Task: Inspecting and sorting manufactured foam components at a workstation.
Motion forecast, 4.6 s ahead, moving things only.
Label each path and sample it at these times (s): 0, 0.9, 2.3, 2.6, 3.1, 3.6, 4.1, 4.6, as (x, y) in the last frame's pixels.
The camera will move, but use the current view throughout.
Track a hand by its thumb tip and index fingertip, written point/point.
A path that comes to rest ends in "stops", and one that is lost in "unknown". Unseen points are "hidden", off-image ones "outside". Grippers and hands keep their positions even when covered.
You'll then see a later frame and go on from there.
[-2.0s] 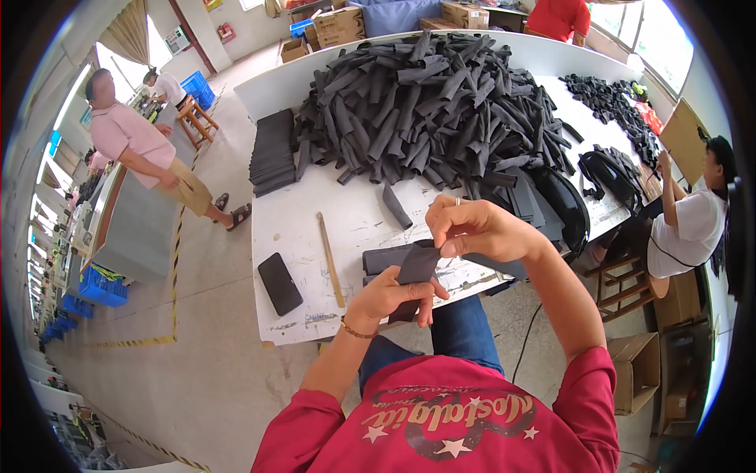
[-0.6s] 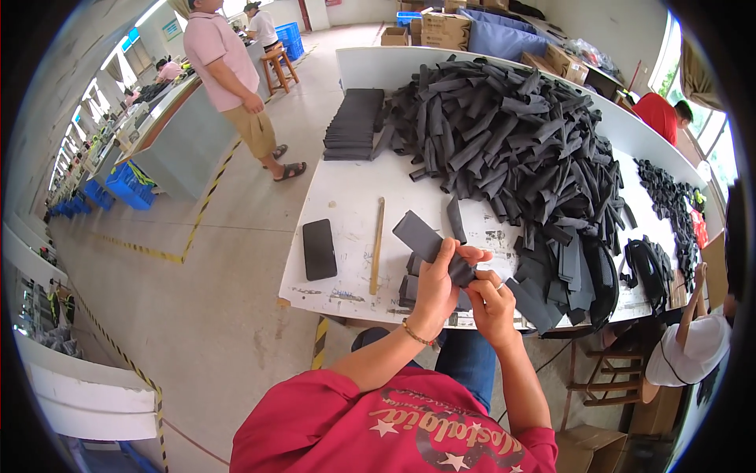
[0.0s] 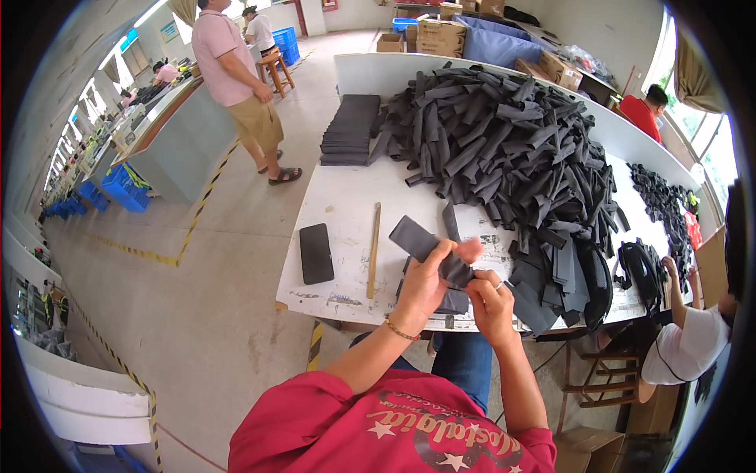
dark gray fabric sleeve: (431, 252) (449, 254) (438, 290) (433, 288) (438, 291) (439, 289) (437, 289) (434, 297)
left hand: (444, 238)/(457, 243) (414, 228)/(418, 223) (408, 279)/(408, 284) (401, 272)/(403, 282) (408, 277)/(407, 269) (406, 274)/(411, 274) (405, 275)/(407, 282) (408, 278)/(397, 279)
right hand: (469, 289)/(474, 287) (473, 275)/(476, 270) (466, 298)/(465, 296) (477, 287)/(467, 290) (473, 297)/(472, 297) (475, 296)/(473, 297) (471, 296)/(468, 297) (463, 309)/(468, 306)

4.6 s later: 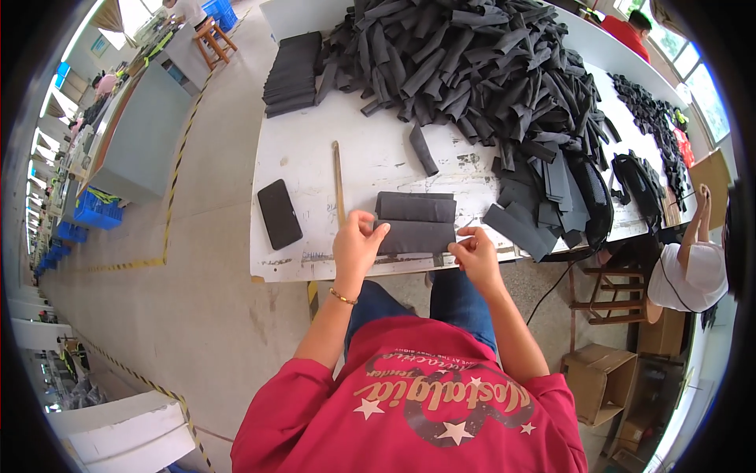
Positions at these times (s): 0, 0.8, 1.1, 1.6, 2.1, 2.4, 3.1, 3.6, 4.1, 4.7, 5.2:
dark gray fabric sleeve: (415, 236) (430, 238) stops
dark gray fabric sleeve: (423, 150) (448, 154) (439, 144) (423, 158) (427, 165) (431, 171) (423, 184) (422, 191) (418, 189) (410, 187) (425, 191)
flat black foam insert: (514, 231) (509, 226) (494, 252) (500, 205) (478, 194) (477, 192) hidden hidden hidden hidden hidden
left hand: (382, 219)/(371, 223) (440, 156)/(431, 158) (434, 146)/(431, 145) (426, 151)/(424, 154) (437, 155)/(434, 159) (441, 162)/(437, 165) (457, 187)/(466, 188) (439, 173)/(452, 171) (432, 173)/(449, 169) (422, 172)/(441, 166) (412, 164)/(430, 152)
right hand: (451, 243)/(457, 238) (496, 250)/(497, 230) (488, 271)/(487, 256) (470, 226)/(485, 209) (466, 215)/(471, 194) (471, 208)/(475, 189) (453, 226)/(461, 210) (459, 229)/(466, 223) (460, 224)/(463, 217) (450, 220)/(457, 213) (460, 203)/(460, 207)

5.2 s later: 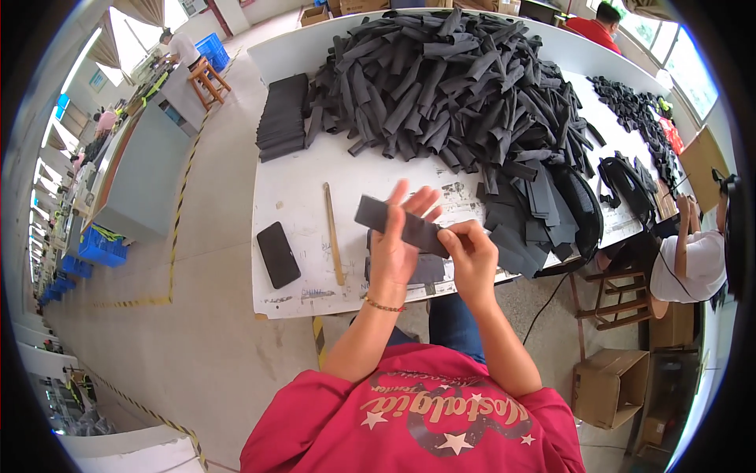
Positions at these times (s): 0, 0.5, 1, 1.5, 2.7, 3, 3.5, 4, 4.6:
dark gray fabric sleeve: (404, 227) (417, 231) (419, 221) (413, 215) (388, 243) (397, 235) (403, 231) stops
dark gray fabric sleeve: hidden (361, 144) (361, 144) (361, 144) (361, 144) (361, 144) (360, 140) (376, 155) (406, 192)
flat black foam insert: hidden hidden hidden hidden hidden hidden (487, 263) (485, 222) (446, 227)
left hand: (393, 202)/(410, 188) (370, 209)/(378, 200) (414, 241)/(428, 244) (428, 247)/(432, 253) (379, 223)/(375, 217) (376, 215)/(372, 209) (360, 126)/(361, 126) (377, 155)/(383, 158) (412, 186)/(413, 188)
right hand: (442, 233)/(443, 236) (439, 252)/(442, 255) (456, 248)/(449, 235) (451, 237)/(444, 238) (442, 226)/(441, 229) (444, 235)/(450, 230) (491, 278)/(492, 266) (495, 232)/(492, 224) (452, 239)/(455, 222)

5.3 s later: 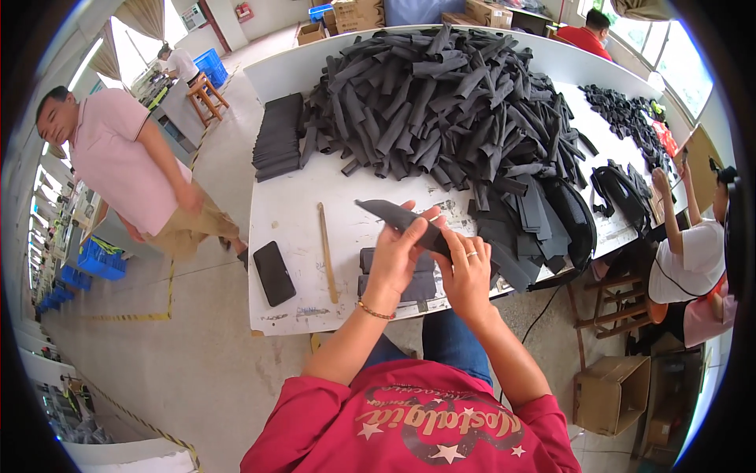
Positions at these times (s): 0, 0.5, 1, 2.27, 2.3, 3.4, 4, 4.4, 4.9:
dark gray fabric sleeve: (404, 222) (391, 234) (396, 239) (387, 243) (390, 243) (393, 236) (416, 222) (424, 219) (429, 227)
left hand: (421, 220)/(416, 204) (417, 227)/(432, 225) (416, 231)/(432, 225) (359, 204)/(371, 199) (359, 204)/(370, 199) (359, 208)/(377, 199) (387, 226)/(405, 229) (420, 233)/(424, 232) (437, 271)/(438, 274)
right hand: (437, 254)/(446, 231) (436, 271)/(441, 254) (443, 275)/(446, 269) (425, 278)/(431, 273) (424, 279)/(432, 274) (432, 252)/(444, 257) (450, 254)/(455, 248) (451, 249)/(445, 243) (449, 256)/(445, 256)

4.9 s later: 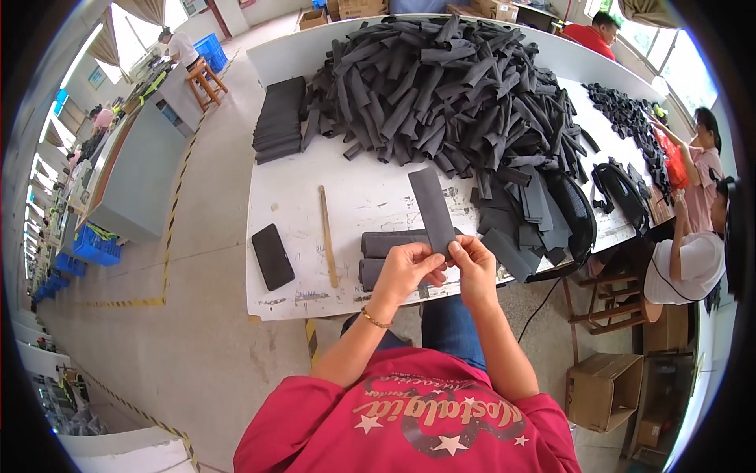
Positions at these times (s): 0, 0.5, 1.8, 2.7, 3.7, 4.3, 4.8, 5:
dark gray fabric sleeve: (433, 213) (416, 244) (409, 240) (403, 272) (372, 275) stops
dark gray fabric sleeve: hidden hidden hidden hidden (364, 142) (381, 185) (408, 203) (412, 203)
flat black foam insert: (471, 250) (471, 250) (471, 250) (471, 250) (475, 259) (443, 235) (451, 227) (453, 226)
left hand: (441, 257)/(442, 261) (422, 213)/(433, 209) (385, 201)/(393, 202) (371, 268)/(367, 262) (363, 144)/(365, 144) (382, 178)/(386, 181) (410, 197)/(416, 198) (417, 200)/(421, 198)
right hand: (453, 243)/(449, 243) (429, 239)/(429, 236) (450, 249)/(441, 251) (436, 275)/(439, 258) (478, 276)/(475, 262) (440, 249)/(450, 226) (458, 240)/(459, 223) (458, 239)/(459, 221)

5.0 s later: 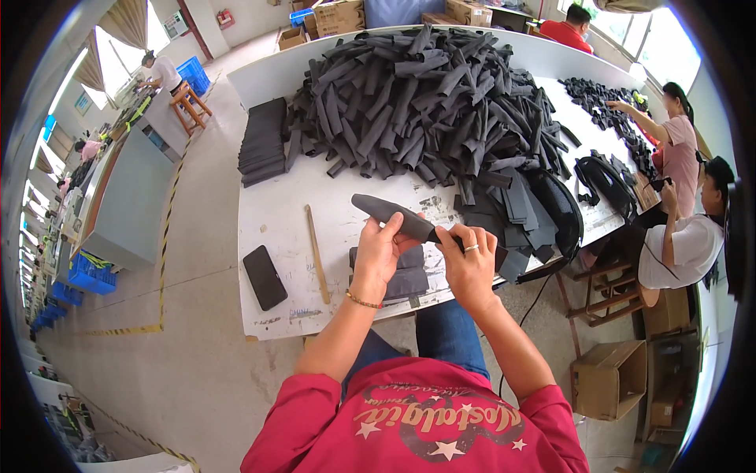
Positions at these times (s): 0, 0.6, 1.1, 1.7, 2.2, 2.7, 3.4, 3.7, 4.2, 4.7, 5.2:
dark gray fabric sleeve: (395, 216) (375, 228) (383, 228) (387, 223) (385, 223) (382, 225) (396, 234) (399, 234) (404, 227) (419, 241) (423, 243)
left hand: (399, 212)/(403, 210) (417, 226)/(430, 221) (412, 221)/(425, 215) (394, 211)/(409, 203) (386, 207)/(400, 198) (384, 210)/(399, 201) (368, 215)/(376, 216) (369, 216)/(378, 215) (356, 212)/(363, 202) (407, 235)/(413, 239) (419, 256)/(422, 262)
right hand: (442, 247)/(441, 230) (422, 263)/(426, 247) (430, 263)/(435, 256) (431, 253)/(436, 249) (429, 254)/(434, 250) (425, 254)/(429, 248) (438, 248)/(442, 244) (442, 247)/(444, 243) (441, 248)/(446, 237) (439, 249)/(434, 243) (438, 252)/(431, 249)

